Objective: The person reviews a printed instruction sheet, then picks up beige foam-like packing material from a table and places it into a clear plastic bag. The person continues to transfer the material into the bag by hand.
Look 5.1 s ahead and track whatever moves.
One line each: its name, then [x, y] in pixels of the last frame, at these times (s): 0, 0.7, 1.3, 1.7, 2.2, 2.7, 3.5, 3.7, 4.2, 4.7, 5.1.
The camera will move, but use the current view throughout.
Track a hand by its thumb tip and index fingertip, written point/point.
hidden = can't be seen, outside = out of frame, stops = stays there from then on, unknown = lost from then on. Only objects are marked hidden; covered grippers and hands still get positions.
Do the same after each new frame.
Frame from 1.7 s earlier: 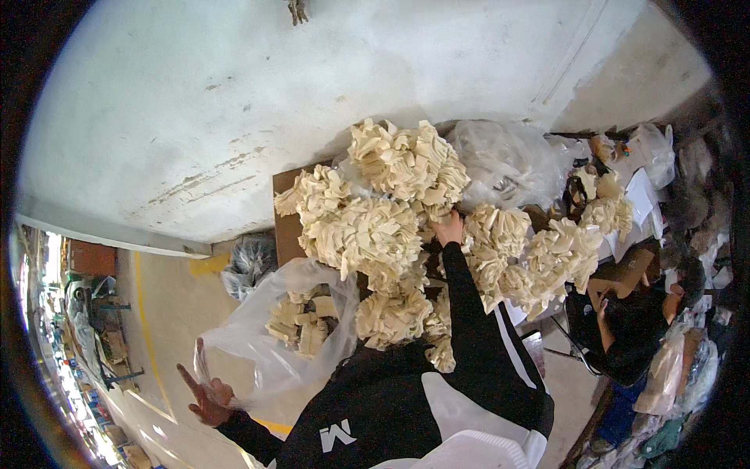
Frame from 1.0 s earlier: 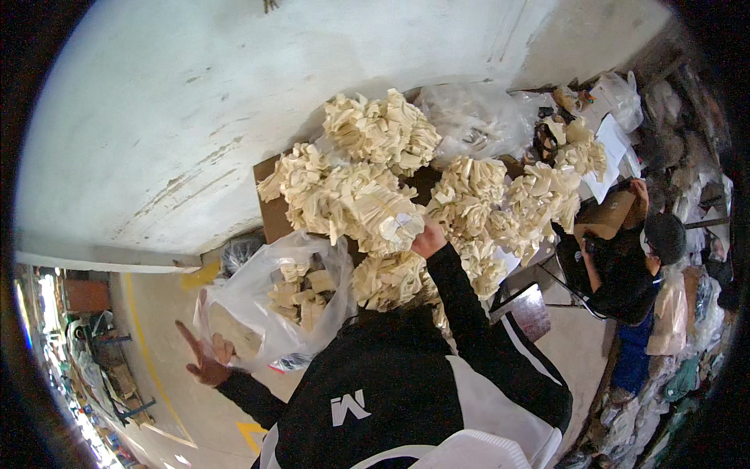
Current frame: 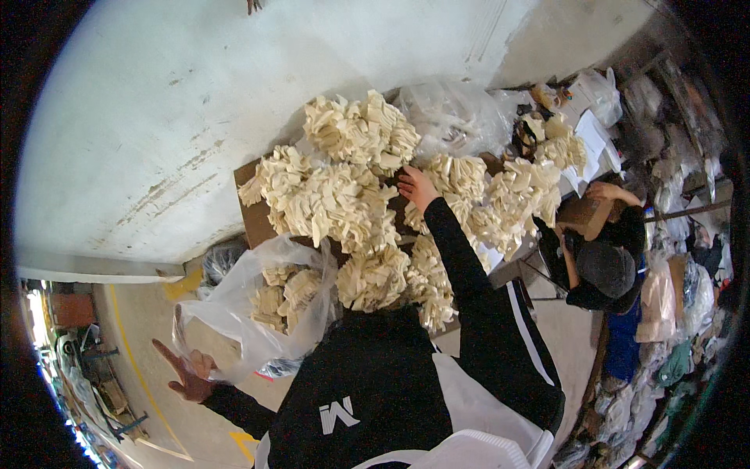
clear plastic bag: [264, 307] [264, 298] [262, 306] [267, 305] [267, 300] [275, 293] [269, 292] stops
large bundle of beige strips: [348, 129] [340, 121] [285, 134] [280, 137] stops
bundle of beige strips: [461, 178] [461, 178] [461, 178] [354, 122] [387, 119] stops
bundle of wide beige strips: [525, 191] [525, 191] [525, 191] [525, 191] [509, 176] [527, 190] stops
bundle of beige strips: [438, 208] [438, 208] [438, 208] [438, 208] [438, 208] [428, 206] [420, 137] [374, 125] [342, 155] stops
loose bundle of beige strips: [499, 227] [499, 227] [499, 227] [499, 227] [499, 227] [499, 227] [499, 227] [499, 227] [491, 231] [492, 228] [460, 183]
left hand: [169, 384]/[153, 337] [149, 356]/[146, 322] [151, 370]/[144, 335] [156, 372]/[149, 330] [160, 360]/[157, 318] [160, 343]/[161, 299] [159, 339]/[155, 295] [158, 335]/[155, 290] [158, 343]/[155, 297] [159, 343]/[156, 297] [160, 334]/[159, 290]
right hand: [405, 166]/[403, 168] [351, 134]/[374, 127] [290, 170]/[302, 143] [414, 173]/[432, 148] [523, 189]/[514, 185] [429, 203]/[451, 183] [480, 160]/[469, 138] [455, 177]/[474, 159] [457, 235]/[477, 221] [480, 217]/[502, 216] [449, 197]/[456, 175]

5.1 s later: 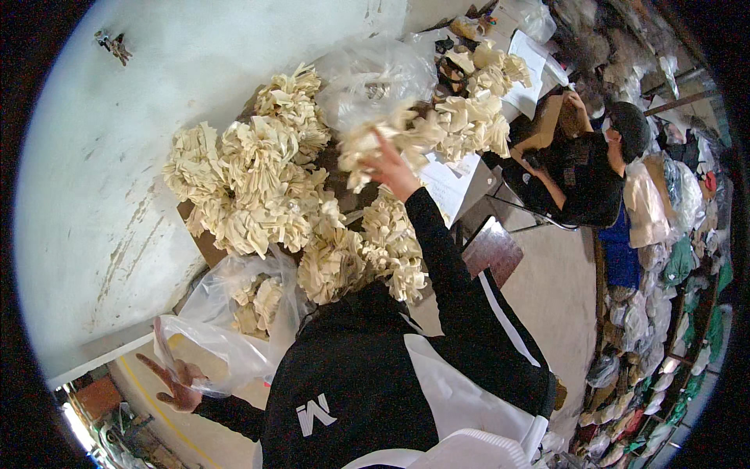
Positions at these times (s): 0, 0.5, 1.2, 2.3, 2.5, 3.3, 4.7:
clear plastic bag: [232, 321] [234, 326] [233, 334] [231, 328] [232, 330] [225, 341] [256, 325]
loose bundle of beige strips: [384, 143] [359, 158] stops
round bundle of beige strips: [389, 225] [397, 215] [401, 210] [372, 201] stops
small loose bundle of beige strips: [404, 276] [404, 276] [404, 276] [404, 272] [402, 270] [384, 269] [380, 267]
left hand: [158, 393]/[144, 353] [165, 412]/[149, 371] [169, 422]/[153, 386] [160, 411]/[136, 364] [157, 407]/[134, 359] [157, 413]/[131, 371] [176, 356]/[156, 331]
right hand: [376, 162]/[379, 136] [400, 218]/[413, 188] [414, 203]/[426, 189] [415, 264]/[409, 267] [422, 267]/[418, 270] [401, 249]/[417, 226] [404, 201]/[411, 191]

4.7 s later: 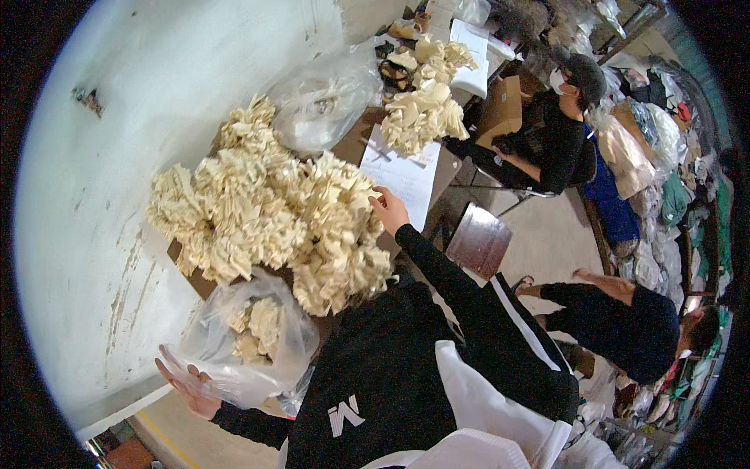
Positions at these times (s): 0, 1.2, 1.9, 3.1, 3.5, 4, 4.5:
clear plastic bag: [248, 340] [273, 320] [262, 367] [230, 441] [232, 443] [228, 429] [233, 430]
small bundle of beige strips: [265, 320] [265, 320] [265, 320] [276, 303] [256, 343] [248, 359] [248, 359]
left hand: [174, 377]/[155, 357] [232, 355]/[219, 347] [268, 432]/[247, 418] outside/[245, 450] outside/[240, 452] [251, 468]/[234, 442] [265, 465]/[245, 446]
right hand: [372, 199]/[377, 189] [397, 206]/[390, 202] [364, 205]/[356, 200] [275, 344]/[266, 336] [251, 334]/[244, 329] [284, 330]/[277, 328] [313, 312]/[306, 308]

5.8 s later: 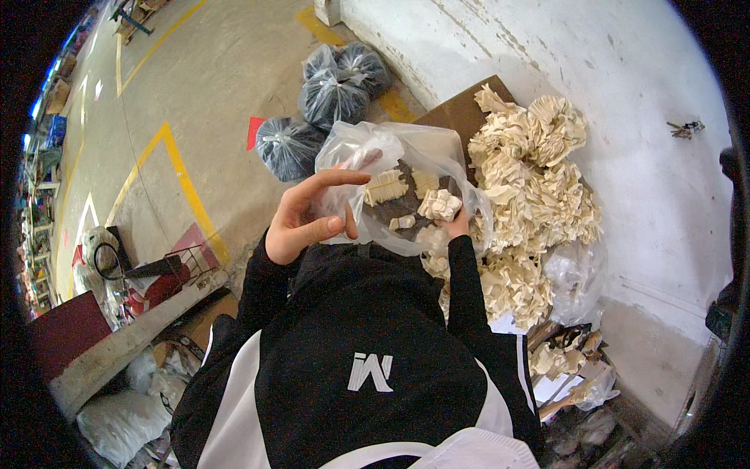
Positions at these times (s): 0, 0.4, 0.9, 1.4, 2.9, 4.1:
clear plastic bag: [402, 188] [399, 185] [383, 181] [400, 183] stops
small bundle of beige strips: [439, 205] [456, 212] stops
small stack of beige strips: [424, 182] [420, 176] [415, 197] [431, 197] [439, 266] [434, 237]
left hand: [343, 225]/[361, 180] [358, 229]/[371, 178] [353, 230]/[367, 187] [373, 213]/[384, 179] [408, 207]/[425, 202] [414, 245]/[424, 219]
right hand: [435, 218]/[454, 201] [418, 181]/[430, 171] [428, 201]/[432, 191] [432, 205]/[453, 188] [464, 226]/[439, 217] [429, 255]/[451, 233]

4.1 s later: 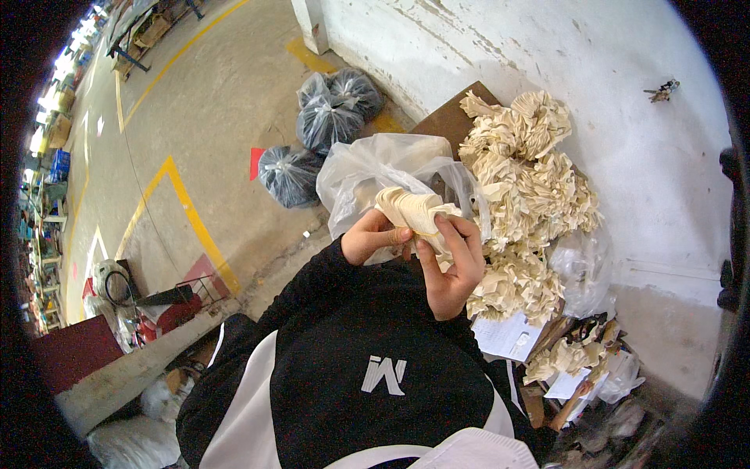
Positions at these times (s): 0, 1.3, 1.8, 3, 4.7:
clear plastic bag: [393, 182] [401, 179] [406, 181] [415, 188] [419, 196]
small stack of beige strips: [418, 216] [424, 180] [424, 180] [424, 180] hidden
banded stack of beige strips: hidden [372, 198] [391, 214] [396, 206] hidden
left hand: [408, 236]/[416, 214] [310, 216]/[332, 176] [344, 218]/[361, 183] [360, 193]/[377, 147] [288, 136]/[279, 102]
right hand: [422, 243]/[439, 219] [385, 216]/[379, 182] [405, 242]/[398, 223] [463, 159]/[487, 138] [464, 276]/[488, 285]

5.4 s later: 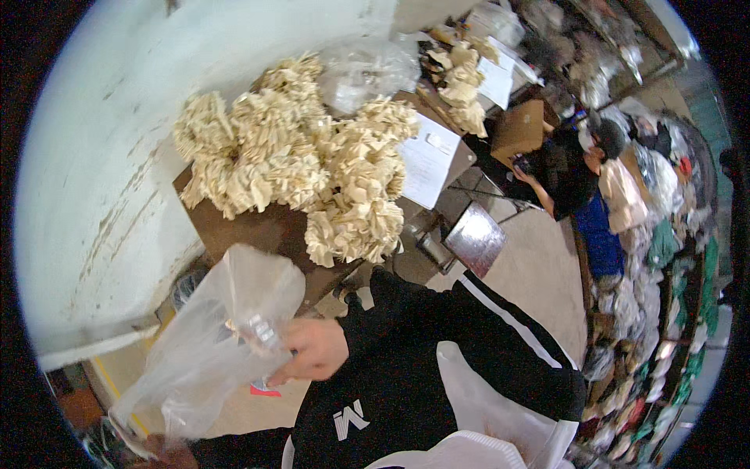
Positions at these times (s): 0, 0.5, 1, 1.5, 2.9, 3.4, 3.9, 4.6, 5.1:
clear plastic bag: [220, 346] [292, 390] [482, 357] [572, 267] [539, 214] [539, 217] [538, 219] [534, 216] [532, 216]
left hand: [160, 464]/[130, 444] [244, 396]/[207, 377] [394, 445]/[329, 400] [551, 334]/[557, 257] [540, 221]/[530, 209] [530, 216]/[520, 208] stops
right hand: [293, 373]/[272, 384] [404, 403]/[398, 407] [528, 391]/[523, 378] [557, 315]/[594, 320] [547, 244]/[545, 219] [550, 245]/[545, 226] [549, 243]/[543, 225] [546, 241]/[539, 224] [543, 240]/[536, 224]

